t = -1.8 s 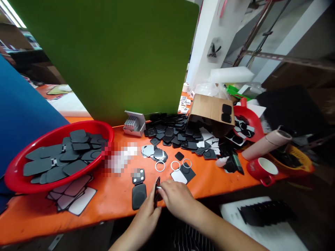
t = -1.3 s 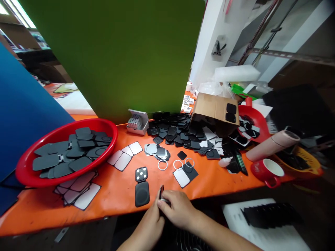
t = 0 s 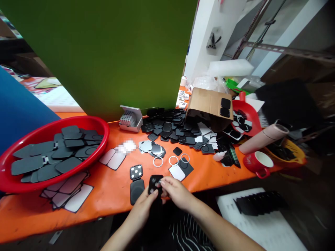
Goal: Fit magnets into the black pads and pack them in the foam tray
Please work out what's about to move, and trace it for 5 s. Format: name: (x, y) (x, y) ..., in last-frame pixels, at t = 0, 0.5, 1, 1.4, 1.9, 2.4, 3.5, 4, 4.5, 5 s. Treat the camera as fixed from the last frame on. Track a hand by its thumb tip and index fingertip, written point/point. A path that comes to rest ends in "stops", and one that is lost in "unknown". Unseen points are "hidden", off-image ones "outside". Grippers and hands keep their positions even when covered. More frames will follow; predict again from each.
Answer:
black hinged pad: (154, 195) (159, 195) (154, 199) (158, 194) (161, 200) (154, 191) (115, 188) stops
thin silver magnet stick: (160, 184) (165, 192) (164, 185) (168, 192) (173, 202) (162, 187) (191, 150) (192, 152) (194, 155) (196, 158)
left hand: (158, 189)/(161, 183) (157, 201)/(161, 188) (157, 192)/(154, 176) (158, 198)/(161, 187) (159, 204)/(167, 189) (156, 187)/(156, 180) (118, 171)/(114, 162) (116, 185)/(114, 176) (138, 195)/(139, 184) (157, 191)/(156, 174)
right hand: (162, 179)/(159, 187) (160, 193)/(162, 199) (167, 176)/(162, 187) (161, 188)/(165, 199) (165, 186)/(165, 194) (162, 186)/(160, 196) (189, 150)/(189, 148) (190, 145)/(190, 145) (188, 144)/(189, 142) (189, 160)/(186, 161)

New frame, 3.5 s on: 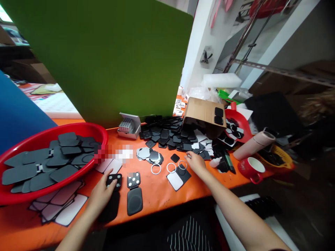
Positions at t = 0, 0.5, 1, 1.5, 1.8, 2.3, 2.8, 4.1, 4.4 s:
black hinged pad: hidden hidden hidden (178, 176) (158, 207) (158, 197) (157, 198) (155, 193) (154, 192)
thin silver magnet stick: (188, 156) (190, 158) (192, 160) (194, 163) (174, 171) (160, 192) hidden (158, 196) (157, 195)
left hand: (116, 179)/(112, 170) (113, 193)/(112, 184) (136, 203)/(138, 192) (156, 198)/(155, 181) (162, 201)/(167, 195) (161, 208)/(160, 187) (160, 213)/(162, 193) (159, 203)/(159, 184) (158, 202)/(157, 184)
right hand: (186, 157)/(187, 155) (188, 152)/(188, 151) (185, 150)/(186, 148) (187, 166)/(184, 167) (168, 175)/(167, 178) (160, 198)/(160, 195) (157, 196)/(160, 202) (155, 200)/(158, 202) (154, 199)/(157, 199)

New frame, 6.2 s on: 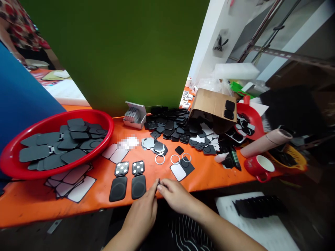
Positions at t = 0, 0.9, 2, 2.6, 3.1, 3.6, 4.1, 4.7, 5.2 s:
black hinged pad: (158, 188) (156, 194) (149, 188) (160, 190) (155, 187) (158, 192) (153, 187) (155, 181) (155, 178)
thin silver magnet stick: hidden hidden (156, 188) (172, 196) (181, 206) (197, 204) hidden hidden hidden
white plastic ring: (160, 159) (160, 159) (160, 159) (160, 159) (160, 159) (160, 159) (160, 159) (168, 161) (169, 160)
left hand: (155, 197)/(159, 181) (156, 199)/(161, 185) (149, 182)/(149, 177) (158, 204)/(164, 194) (154, 173)/(151, 169) (156, 178)/(156, 170) (152, 174)/(151, 165) (152, 167)/(153, 158) (161, 160)/(167, 155)
right hand: (159, 187)/(161, 192) (162, 186)/(162, 195) (159, 186)/(154, 196) (168, 183)/(165, 190) (179, 197)/(176, 205) (195, 191)/(195, 199) (167, 170)/(164, 169) (171, 165)/(170, 165) (175, 164)/(171, 160)

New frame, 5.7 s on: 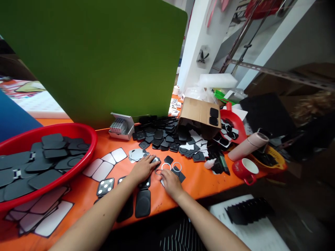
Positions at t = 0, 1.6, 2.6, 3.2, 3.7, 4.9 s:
small glue bottle: (210, 163) hidden (151, 169) (151, 168) (150, 168) (153, 171)
left hand: (154, 166)/(160, 162) (158, 206)/(162, 192) (145, 216)/(148, 196) stops

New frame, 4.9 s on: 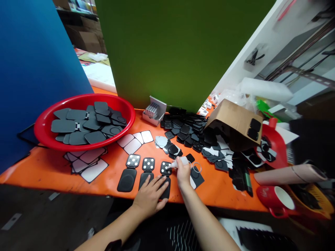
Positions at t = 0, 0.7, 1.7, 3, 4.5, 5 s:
small glue bottle: (180, 162) (161, 157) (157, 157) (140, 149) (221, 171) (221, 171)
left hand: (165, 198)/(170, 183) (167, 201)/(168, 185) (166, 202)/(168, 186) (138, 184)/(143, 179) (163, 191)/(167, 182) (171, 196)/(175, 191)
right hand: (177, 157)/(174, 159) (156, 154)/(156, 158) (154, 154)/(153, 158) (137, 146)/(135, 151) (228, 176)/(224, 175) (191, 159)/(194, 155)

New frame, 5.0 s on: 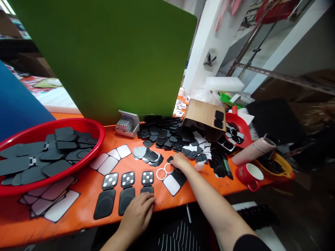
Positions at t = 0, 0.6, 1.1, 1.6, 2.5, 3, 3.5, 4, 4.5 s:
black square cover: (170, 160) (171, 160) (171, 163) (149, 177) (145, 178) stops
left hand: (152, 206)/(157, 199) (171, 197)/(170, 178) (167, 200)/(169, 184) (148, 209)/(154, 193) stops
right hand: (171, 162)/(174, 158) (172, 160)/(173, 160) (174, 162)/(176, 165) (153, 176)/(155, 178) (150, 177)/(151, 181) (151, 177)/(151, 181) (151, 177)/(152, 180) (150, 176)/(153, 180) (148, 178)/(150, 177)

